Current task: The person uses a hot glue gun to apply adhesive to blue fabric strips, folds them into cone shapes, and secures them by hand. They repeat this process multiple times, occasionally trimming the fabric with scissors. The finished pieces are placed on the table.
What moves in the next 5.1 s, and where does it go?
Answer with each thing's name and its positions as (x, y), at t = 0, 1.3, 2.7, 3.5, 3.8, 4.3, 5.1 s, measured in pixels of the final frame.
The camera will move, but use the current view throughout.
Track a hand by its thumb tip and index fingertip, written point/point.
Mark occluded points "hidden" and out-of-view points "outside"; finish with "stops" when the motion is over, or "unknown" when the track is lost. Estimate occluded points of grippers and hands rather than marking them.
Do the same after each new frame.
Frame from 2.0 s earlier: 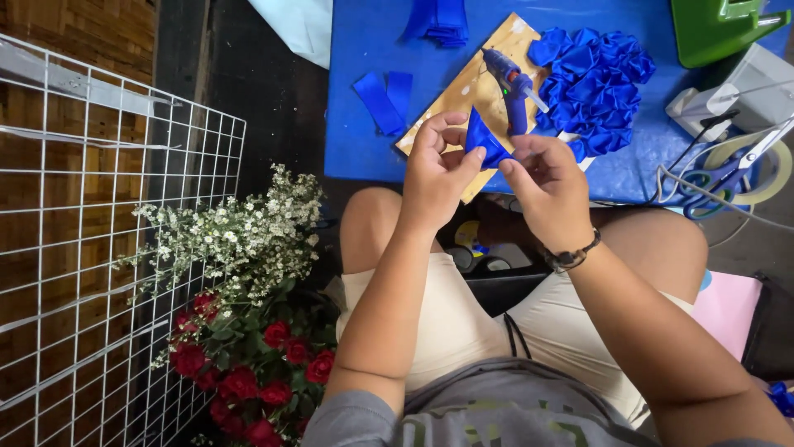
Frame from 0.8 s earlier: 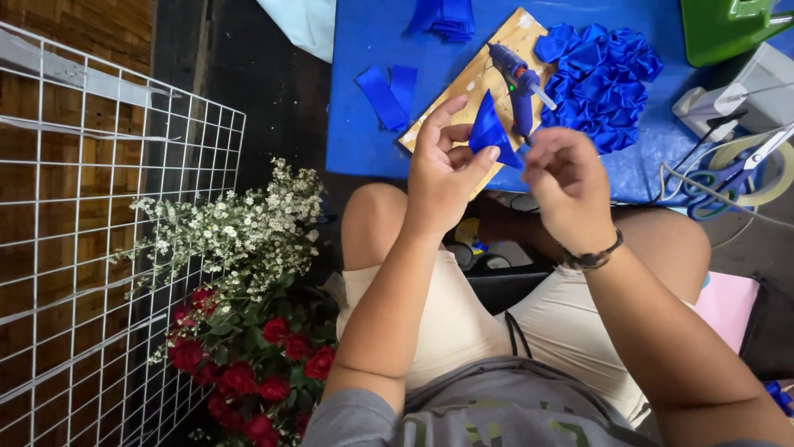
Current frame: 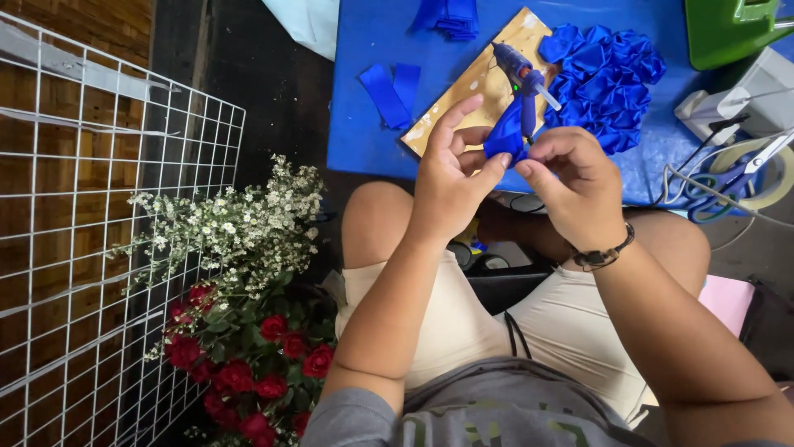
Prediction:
blue satin ribbon piece: (506, 133) (519, 143) (507, 148) (519, 145) (523, 146) (529, 144) (549, 131)
left hand: (506, 160)/(474, 97) (512, 170)/(495, 105) (510, 164)/(496, 107) (517, 165)/(494, 110) (521, 167)/(499, 110) (522, 165)/(503, 119) (512, 206)/(522, 190)
right hand: (522, 161)/(534, 152) (550, 134)/(543, 118) (570, 132)/(561, 122) (537, 149)/(535, 156) (535, 156)/(534, 155) (542, 156)/(541, 159) (563, 137)/(559, 147)

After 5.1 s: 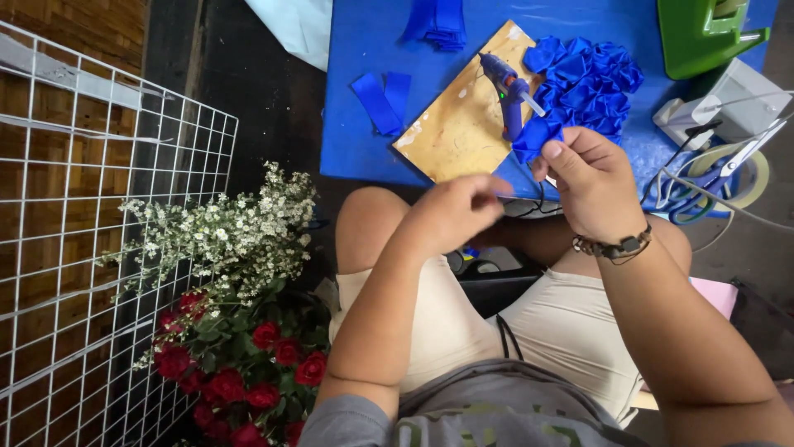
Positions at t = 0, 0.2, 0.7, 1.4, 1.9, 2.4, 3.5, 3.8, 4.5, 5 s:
blue satin ribbon piece: (535, 138) (515, 160) (490, 174) (483, 154) (483, 156) (489, 159) (499, 169) (500, 169) (507, 170) (494, 162)
blue-handled scissors: (717, 178) (717, 178) (717, 178) (722, 174) (730, 179) hidden (569, 257) (564, 254) (579, 249) (593, 288)
left hand: (501, 210)/(510, 194) (504, 168)/(494, 140) (501, 187)/(502, 160) (492, 155)/(480, 141) (492, 158)/(479, 141) (498, 161)/(488, 143) (511, 173)/(499, 150) (514, 176)/(500, 150) (519, 178)/(506, 148) (505, 169)/(496, 145)
right hand: (548, 143)/(544, 153) (523, 167)/(527, 173) (523, 190)/(519, 164) (680, 185)/(722, 187) (721, 192)/(737, 187) (746, 296)/(768, 279) (560, 304)/(577, 248) (563, 300)/(575, 247) (566, 298)/(585, 240) (613, 327)/(601, 290)

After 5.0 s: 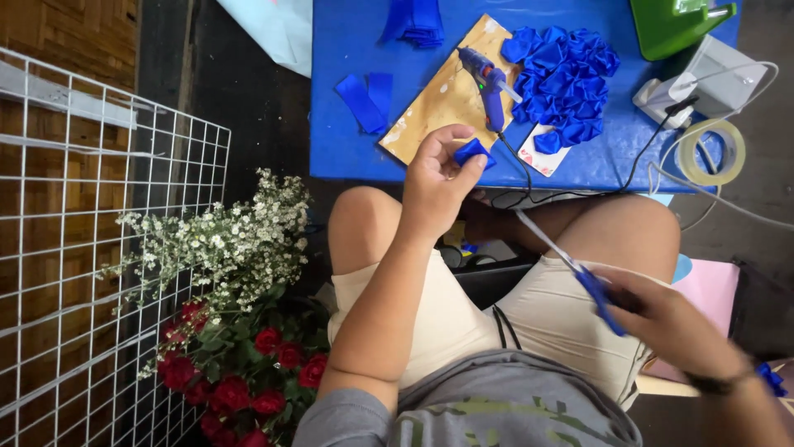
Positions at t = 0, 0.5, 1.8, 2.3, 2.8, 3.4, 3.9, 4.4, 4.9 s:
blue satin ribbon piece: (471, 153) (518, 141) hidden hidden hidden hidden hidden hidden hidden
blue satin ribbon piece: (361, 103) (361, 103) (359, 94) (371, 108) (448, 117) stops
blue-handled scissors: (582, 272) hidden (719, 149) (707, 162) stops
blue hot glue gun: (489, 81) (489, 81) (489, 81) (489, 81) (489, 69) (502, 103) (498, 102) (499, 103) (500, 112)
left hand: (482, 158)/(473, 136) (533, 143)/(531, 127) (379, 132)/(369, 107) (384, 121)/(383, 118) (451, 149)/(449, 132) (450, 144)/(449, 129) stops

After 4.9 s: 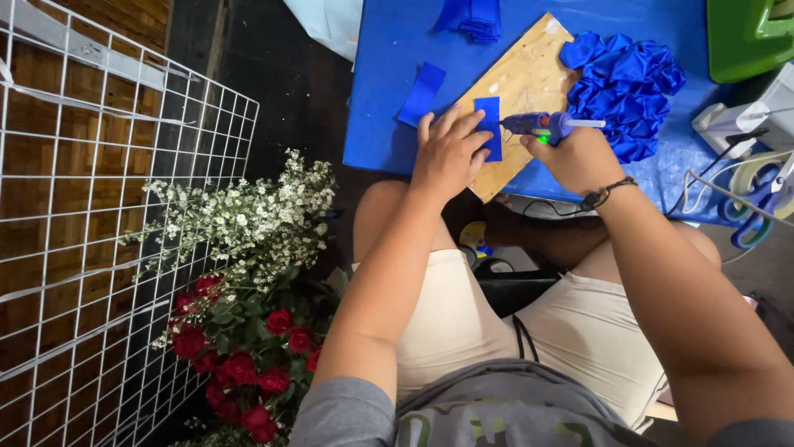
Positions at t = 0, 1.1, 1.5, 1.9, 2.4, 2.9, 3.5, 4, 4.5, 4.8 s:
blue satin ribbon piece: (489, 128) (489, 129) (490, 129) (484, 121) (485, 189) (484, 150) (471, 153) (471, 154) (482, 154) (479, 155)
blue hot glue gun: (545, 125) (587, 101) (551, 80) stops
left hand: (485, 151)/(489, 136) (486, 149)/(492, 131) (480, 116)/(480, 92) (477, 117)/(478, 99) (487, 174)/(504, 109) (475, 147)/(485, 129) (459, 141)/(476, 143) (459, 140)/(477, 141) (462, 155)/(488, 149) (460, 150)/(488, 146)
right hand: (524, 147)/(549, 141) (564, 120)/(571, 132) (530, 97)/(542, 102) (541, 122)/(568, 76) (526, 147)/(520, 130) (504, 152)/(501, 141) (500, 155)/(491, 153) (496, 159)/(490, 156) (514, 151)/(496, 145) (508, 165)/(494, 157)

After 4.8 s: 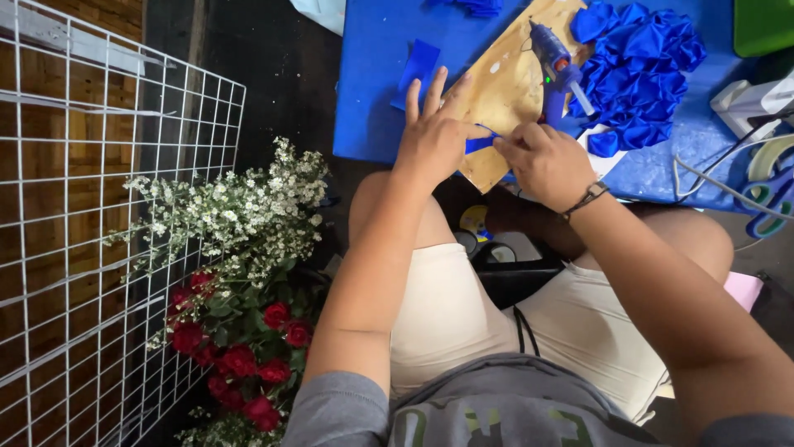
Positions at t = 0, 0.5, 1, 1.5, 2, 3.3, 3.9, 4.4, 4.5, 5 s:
blue satin ribbon piece: (480, 143) (494, 137) (520, 106) (535, 134) (537, 131) (544, 116) (542, 124) (550, 124) stops
left hand: (460, 137)/(490, 133) (474, 127)/(495, 119) (510, 98)/(496, 68) (525, 137)/(507, 89) (531, 143)/(519, 93) (548, 147)/(515, 81) (542, 150)/(520, 84) (546, 151)/(524, 82) stops
right hand: (512, 153)/(496, 144) (547, 138)/(524, 119) (547, 165)/(549, 144) (563, 158)/(564, 154) (562, 147)/(567, 131) (565, 152)/(571, 152) (577, 160)/(564, 161) (564, 154)/(574, 152) (565, 151)/(574, 145) (564, 147)/(569, 142)

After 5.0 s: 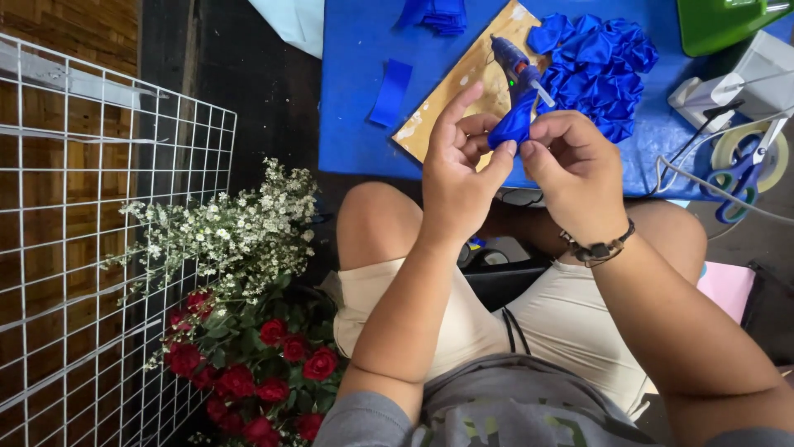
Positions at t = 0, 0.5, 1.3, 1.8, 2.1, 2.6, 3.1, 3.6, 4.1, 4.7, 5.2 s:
blue satin ribbon piece: (514, 123) (517, 124) (516, 128) (525, 132) (528, 139) (525, 141) (527, 138) (522, 143) (511, 141) (518, 154) (529, 140)
left hand: (513, 147)/(480, 88) (512, 146)/(479, 87) (509, 154)/(496, 104) (515, 160)/(505, 107) (526, 167)/(515, 110) (532, 162)/(513, 112) (529, 161)/(510, 111) (531, 164)/(512, 112) (524, 157)/(503, 109) (530, 168)/(514, 116) (518, 166)/(508, 117)
right hand: (528, 145)/(531, 139) (526, 142)/(530, 145) (543, 150)/(544, 116) (583, 108)/(573, 89) (565, 117)/(567, 118) (555, 150)/(544, 147) (569, 145)/(575, 121) (557, 134)/(555, 135) (550, 137)/(529, 138) (542, 162)/(538, 144) (548, 149)/(547, 159)

